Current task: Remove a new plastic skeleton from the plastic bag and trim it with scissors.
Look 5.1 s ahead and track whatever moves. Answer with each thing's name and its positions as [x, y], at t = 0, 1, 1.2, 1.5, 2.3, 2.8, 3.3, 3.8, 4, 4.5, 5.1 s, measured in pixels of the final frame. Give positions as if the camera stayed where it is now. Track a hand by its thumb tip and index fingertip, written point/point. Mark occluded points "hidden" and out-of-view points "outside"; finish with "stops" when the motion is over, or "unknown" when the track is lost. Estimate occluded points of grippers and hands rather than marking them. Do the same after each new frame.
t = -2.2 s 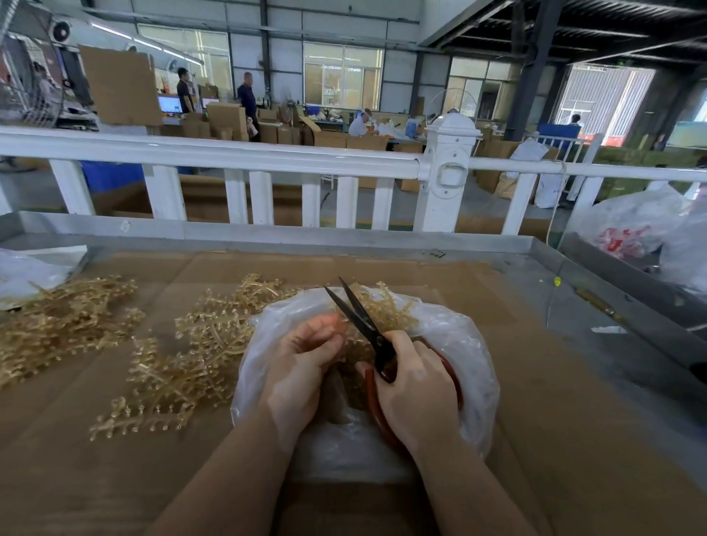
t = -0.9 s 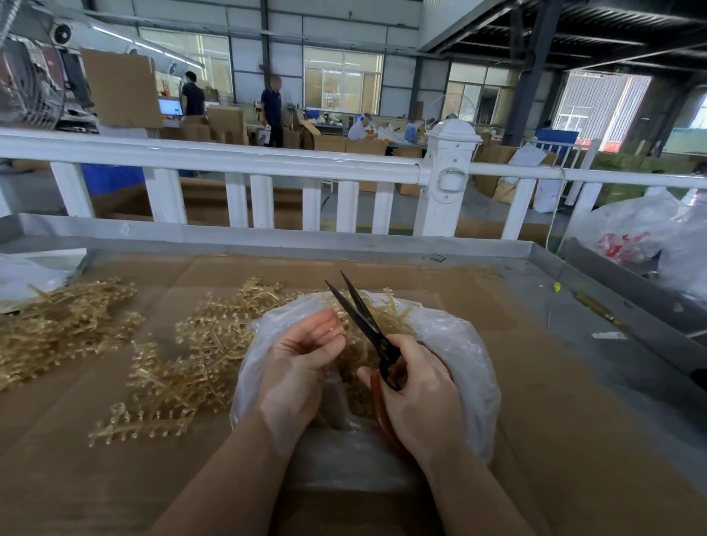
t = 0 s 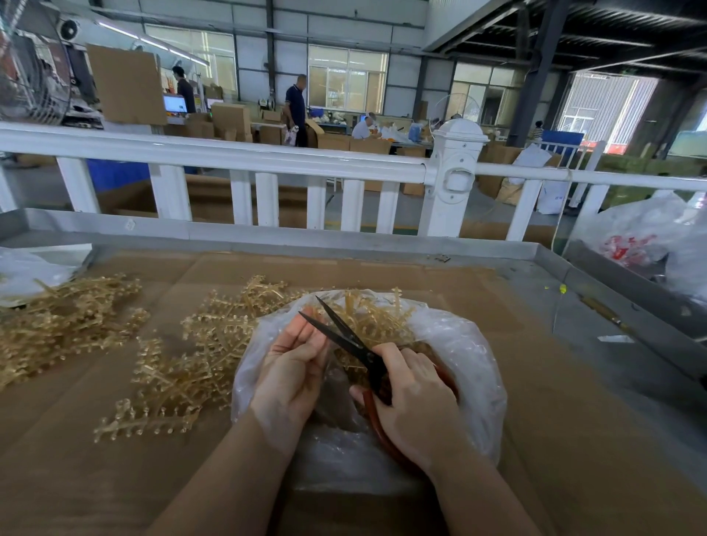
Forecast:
left hand: [322, 340]/[317, 308] [328, 342]/[325, 313] [329, 342]/[329, 314] [328, 341]/[327, 312] [328, 340]/[324, 313] [330, 342]/[327, 314] [335, 341]/[335, 321] [335, 341]/[333, 320] [337, 344]/[332, 328] [342, 348]/[342, 328] [340, 339]/[332, 328]

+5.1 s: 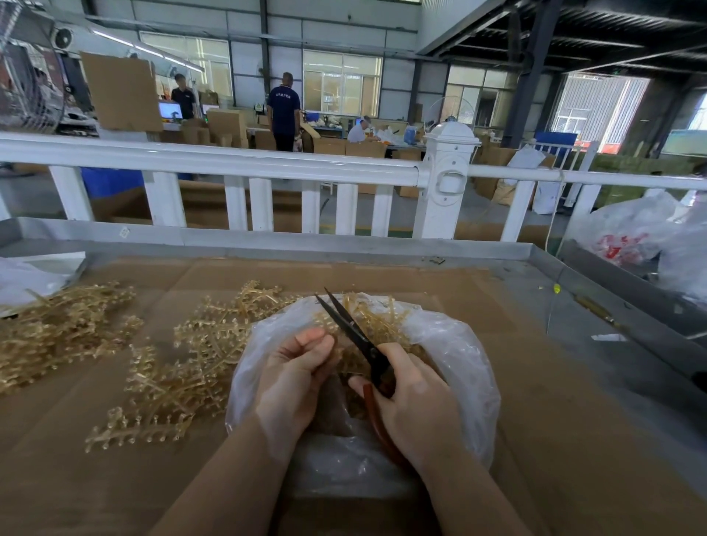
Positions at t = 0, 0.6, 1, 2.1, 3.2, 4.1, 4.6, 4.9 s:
left hand: [333, 343]/[325, 332] [335, 347]/[329, 332] [335, 343]/[332, 329] [329, 341]/[331, 334] [337, 346]/[350, 333] [338, 346]/[339, 345] [333, 344]/[336, 339] [323, 333]/[325, 326]

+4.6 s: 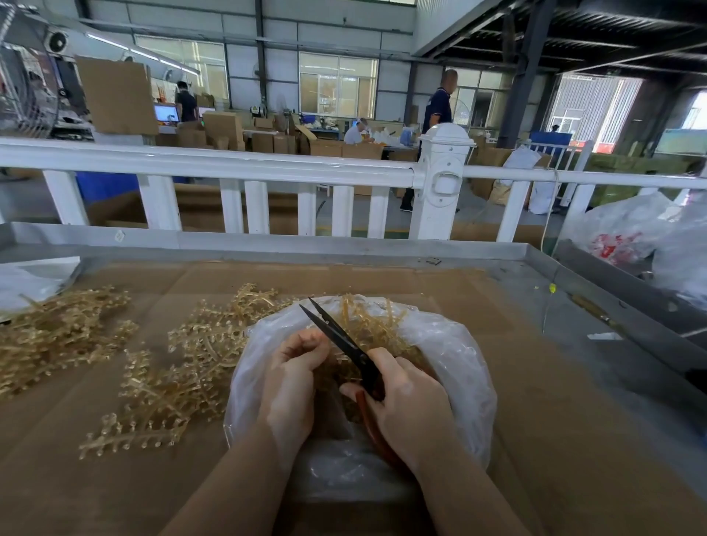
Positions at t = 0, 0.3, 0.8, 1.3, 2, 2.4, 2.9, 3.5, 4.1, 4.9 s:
scissors with red-brown handles: [367, 367] [366, 368] [367, 364] [367, 364] [365, 359] [366, 354] [370, 349] [371, 353] [370, 356] [377, 359]
left hand: [329, 346]/[331, 341] [319, 336]/[321, 328] [327, 341]/[340, 337] [328, 341]/[336, 346] [329, 336]/[343, 334] [331, 325]/[352, 324] [338, 321]/[355, 324] [337, 325]/[345, 336] stops
right hand: [338, 380]/[355, 354] [338, 382]/[357, 360] [342, 378]/[358, 355] [340, 377]/[356, 349] [340, 369]/[356, 349] [337, 359]/[356, 348] [341, 352]/[361, 349] [341, 357]/[362, 356] [341, 362]/[362, 358] [345, 356]/[365, 364]

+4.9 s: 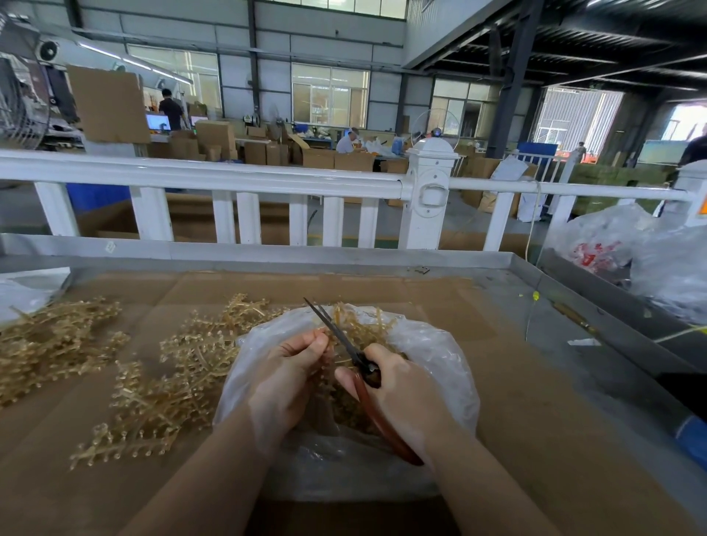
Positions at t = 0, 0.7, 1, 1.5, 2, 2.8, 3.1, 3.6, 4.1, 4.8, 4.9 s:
scissors with red-brown handles: [363, 367] [364, 365] [364, 367] [406, 295] [433, 285] [439, 301] [455, 298] [442, 302] [454, 300] [441, 305] [441, 305]
golden plastic branch skeleton: [352, 332] [353, 331] [353, 331] [364, 324] [378, 310] [365, 321] [371, 321] [365, 321] [379, 314] [381, 319] [381, 319]
left hand: [326, 339]/[330, 344] [329, 339]/[333, 346] [327, 339]/[332, 342] [330, 307]/[335, 300] [362, 337]/[341, 308] [337, 334]/[327, 308] [328, 334]/[330, 318] [329, 329]/[335, 319] [336, 310]/[339, 293] [359, 309]/[347, 331] [353, 301]/[335, 335]
right hand: [333, 365]/[352, 372] [332, 362]/[356, 376] [330, 365]/[350, 368] [380, 314]/[384, 295] [391, 297]/[396, 284] [408, 308]/[410, 302] [424, 301]/[429, 296] [408, 306]/[416, 303] [420, 300]/[427, 293] [409, 303]/[418, 299] [409, 303]/[418, 299]

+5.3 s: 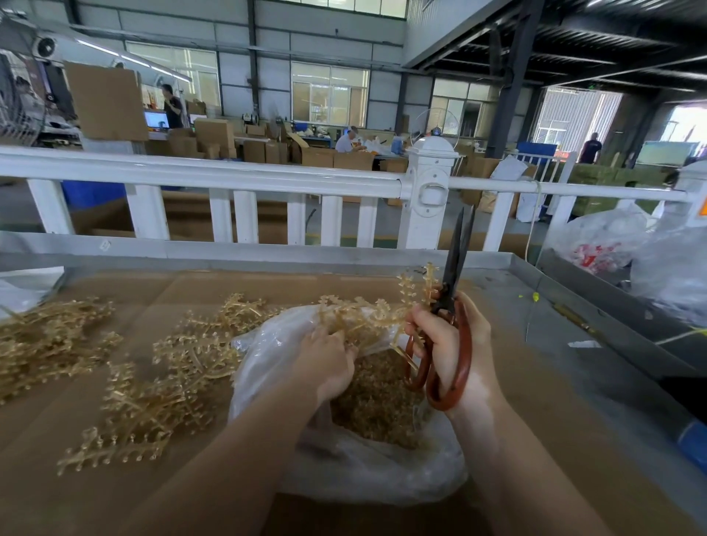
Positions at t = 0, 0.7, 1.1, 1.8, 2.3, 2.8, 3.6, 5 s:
scissors with red-brown handles: [444, 305] [397, 333] [394, 327] [427, 317] [417, 316] [395, 322] [371, 368] [364, 382]
golden plastic branch skeleton: [378, 316] [355, 328] [352, 330] [361, 325] [356, 325] [348, 329] [332, 333] [332, 333]
left hand: [353, 340]/[341, 330] [356, 358]/[357, 351] [335, 349]/[340, 336] [336, 345]/[337, 340] [329, 361]/[337, 344] [374, 350]/[367, 362] [319, 347]/[322, 346] [313, 350]/[316, 345]
right hand: [412, 307]/[421, 303] [364, 339]/[365, 334] [362, 344]/[371, 325] [390, 322]/[403, 305] [382, 332]/[392, 311] [368, 343]/[375, 319] [352, 380]/[360, 345] [343, 397]/[355, 365]

